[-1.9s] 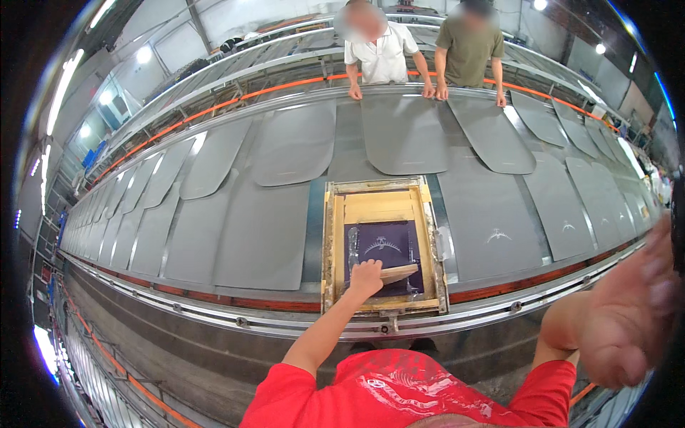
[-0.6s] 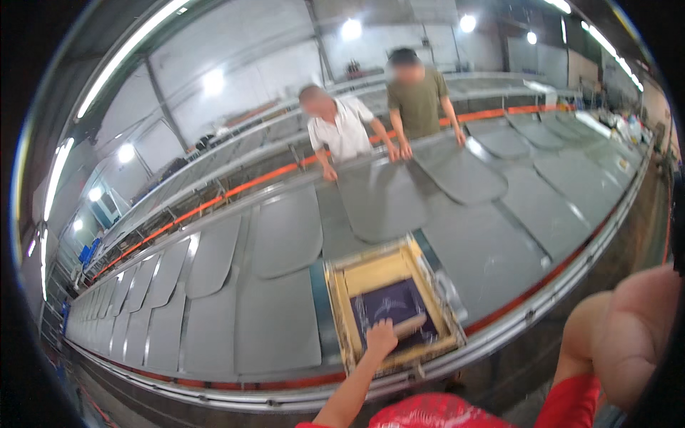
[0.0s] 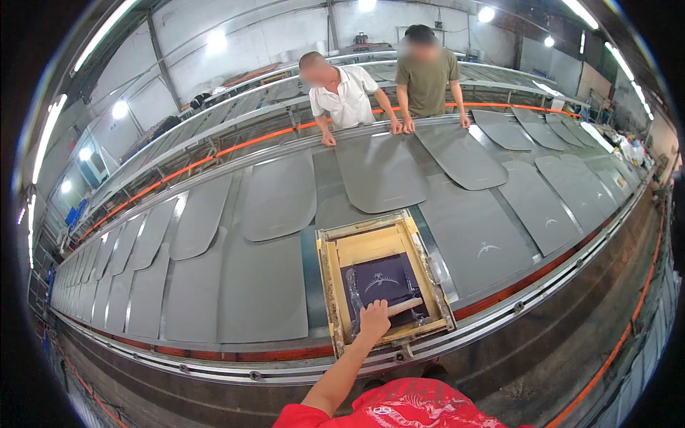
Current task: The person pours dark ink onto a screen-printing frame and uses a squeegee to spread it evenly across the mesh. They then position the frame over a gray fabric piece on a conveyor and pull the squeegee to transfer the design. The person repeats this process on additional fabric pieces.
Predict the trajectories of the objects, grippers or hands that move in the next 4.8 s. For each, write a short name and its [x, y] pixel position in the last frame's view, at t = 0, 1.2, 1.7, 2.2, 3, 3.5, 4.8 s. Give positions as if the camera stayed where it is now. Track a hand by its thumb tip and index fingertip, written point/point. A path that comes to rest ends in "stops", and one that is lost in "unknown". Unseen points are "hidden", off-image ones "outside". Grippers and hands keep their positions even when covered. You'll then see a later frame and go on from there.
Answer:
wooden squeegee: [400, 308] [396, 306] [339, 282] [390, 294] [383, 316] [383, 303] [381, 264]
left hand: [383, 315]/[382, 308] [382, 325]/[386, 309] [346, 294]/[338, 299] [378, 310]/[382, 297] [365, 333]/[369, 318] [365, 317]/[371, 304] [362, 274]/[366, 265]
right hand: [460, 406]/[463, 400] [463, 320]/[459, 322] [427, 260]/[427, 252] [425, 257]/[423, 256] [432, 252]/[429, 253] [433, 256]/[431, 254] [405, 261]/[401, 248]

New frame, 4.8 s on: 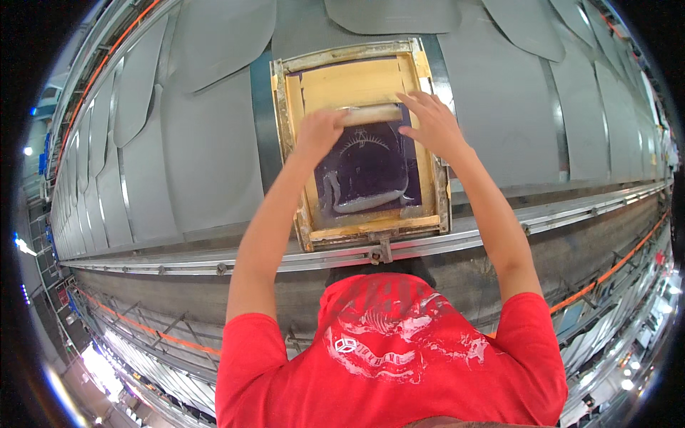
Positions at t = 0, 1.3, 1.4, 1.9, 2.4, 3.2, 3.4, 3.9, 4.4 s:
wooden screen-printing frame: [361, 141] [361, 141] [361, 141] [359, 138] [359, 143] [380, 140] [371, 140] stops
wooden squeegee: [367, 114] [369, 193] [370, 199] [368, 136] [378, 200] [377, 201] [370, 199] [372, 209] [366, 200]
left hand: [338, 127]/[345, 113] [343, 205]/[352, 188] [343, 210]/[354, 192] [346, 157]/[355, 140] [356, 222]/[362, 199] [349, 225]/[364, 201] [343, 219]/[357, 196] [344, 231]/[357, 210] [338, 223]/[351, 201]
right hand: [405, 122]/[402, 101] [400, 205]/[396, 186] [400, 213]/[397, 193] [444, 116]/[441, 111] [446, 113]/[440, 110] [446, 119]/[441, 116] [434, 114]/[430, 110] [441, 114]/[438, 112] [438, 116]/[435, 113]

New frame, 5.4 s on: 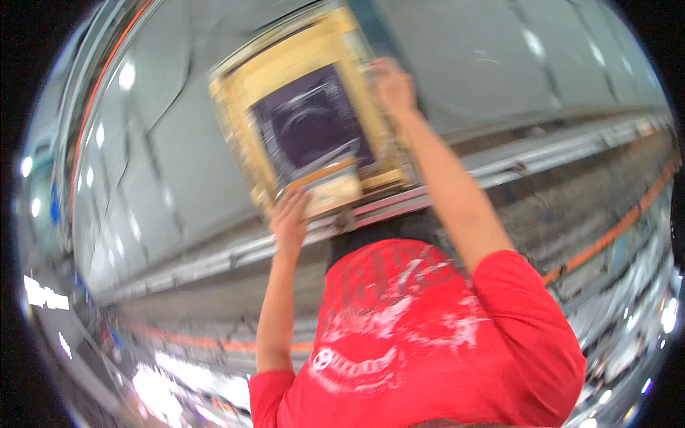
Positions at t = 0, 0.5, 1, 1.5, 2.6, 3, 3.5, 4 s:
wooden screen-printing frame: [308, 116] [305, 116] [301, 120] [301, 120] [302, 121] [226, 160] [220, 168] [214, 172]
wooden squeegee: [325, 188] [315, 150] [297, 89] [313, 134] [324, 163] [248, 199] [236, 221] [217, 164]
left hand: [303, 215]/[308, 194] [296, 173]/[301, 153] [273, 103]/[275, 87] [288, 153]/[292, 131] [308, 183]/[308, 161] [241, 222]/[236, 205] [227, 237]/[226, 223] [204, 178]/[205, 167]
right hand: [376, 71]/[370, 65] [386, 65]/[384, 63] [329, 87]/[322, 72] [350, 132]/[336, 117] [380, 59]/[380, 57] [281, 103]/[283, 99] [271, 114]/[274, 110] [262, 126]/[260, 112]

